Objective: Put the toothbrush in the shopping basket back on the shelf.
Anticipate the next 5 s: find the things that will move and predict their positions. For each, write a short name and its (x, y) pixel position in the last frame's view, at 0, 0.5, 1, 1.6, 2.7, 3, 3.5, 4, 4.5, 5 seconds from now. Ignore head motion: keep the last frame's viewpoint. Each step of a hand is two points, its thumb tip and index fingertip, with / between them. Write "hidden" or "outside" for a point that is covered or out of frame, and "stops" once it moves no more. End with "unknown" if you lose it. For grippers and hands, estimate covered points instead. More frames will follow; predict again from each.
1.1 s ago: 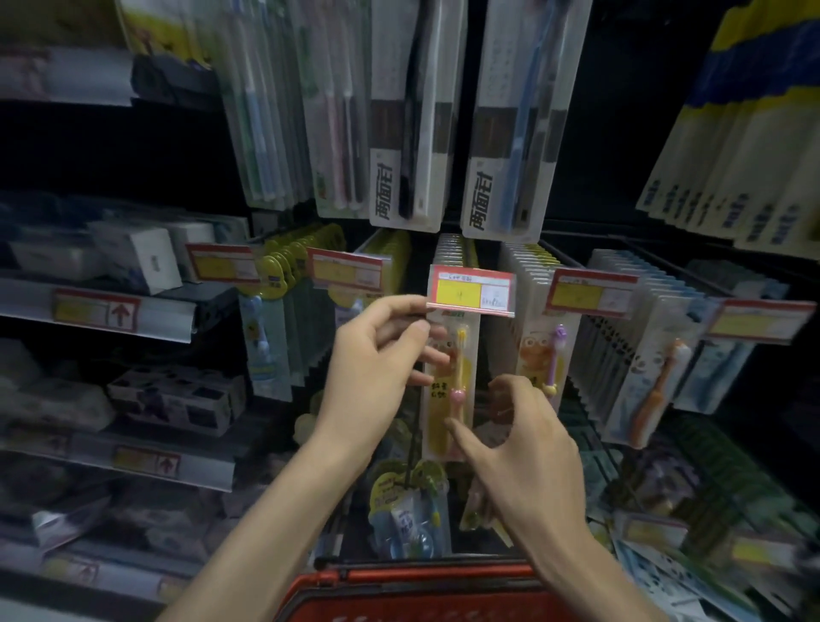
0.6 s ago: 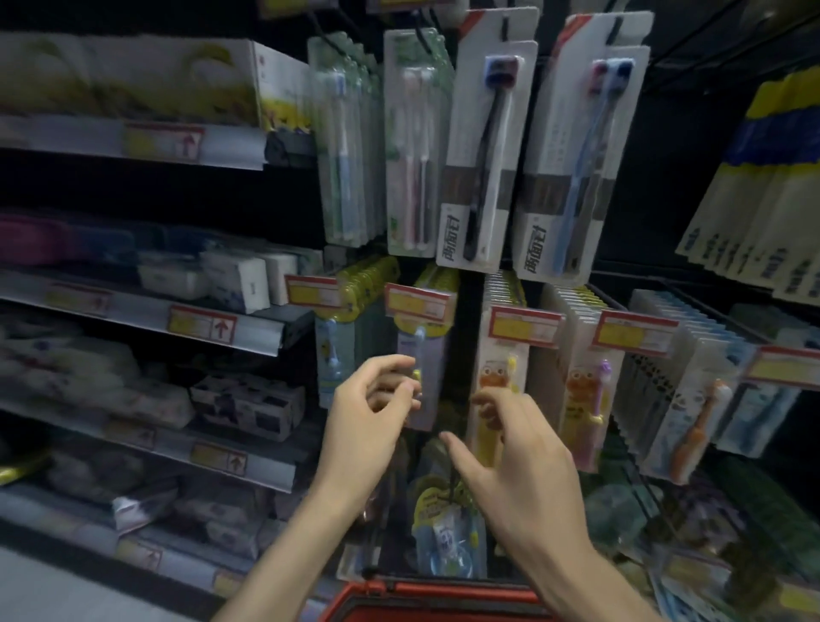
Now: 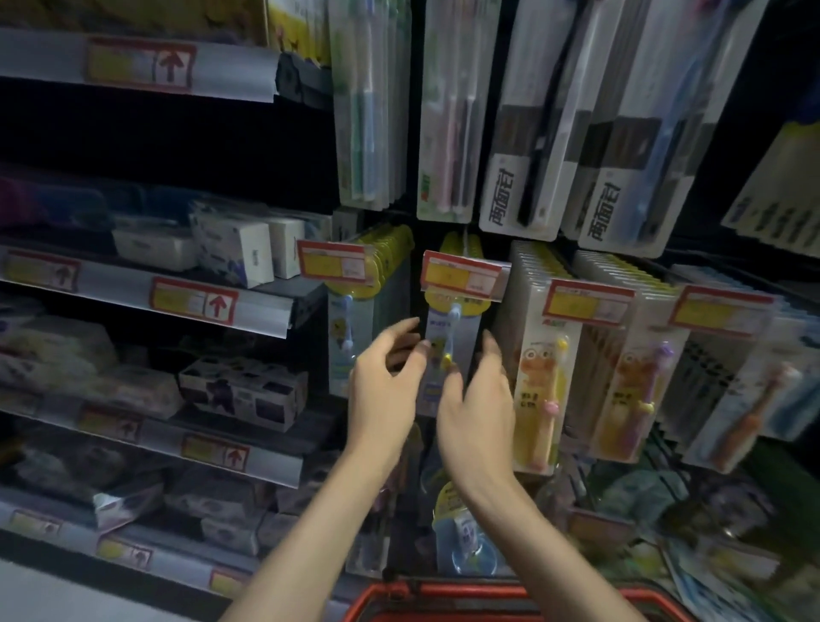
yellow and pink cartoon toothbrush pack: (542, 391) (542, 391) (542, 391) (542, 391) (542, 391) (542, 391) (542, 391) (542, 391) (550, 377) (560, 383)
left hand: (423, 339)/(420, 316) (430, 317)/(432, 314) (424, 334)/(421, 323) (329, 350)/(327, 325) (334, 349)/(333, 311) (328, 353)/(329, 319) (333, 380)/(329, 346) (449, 424)/(450, 393) (527, 411)/(511, 364) (528, 439)/(504, 380)
right hand: (460, 365)/(492, 327) (451, 336)/(473, 319) (459, 364)/(498, 330) (366, 334)/(382, 319) (370, 307)/(372, 308) (369, 318)/(376, 313) (371, 354)/(386, 335) (515, 447)/(521, 415) (557, 425)/(566, 371) (584, 461)/(586, 395)

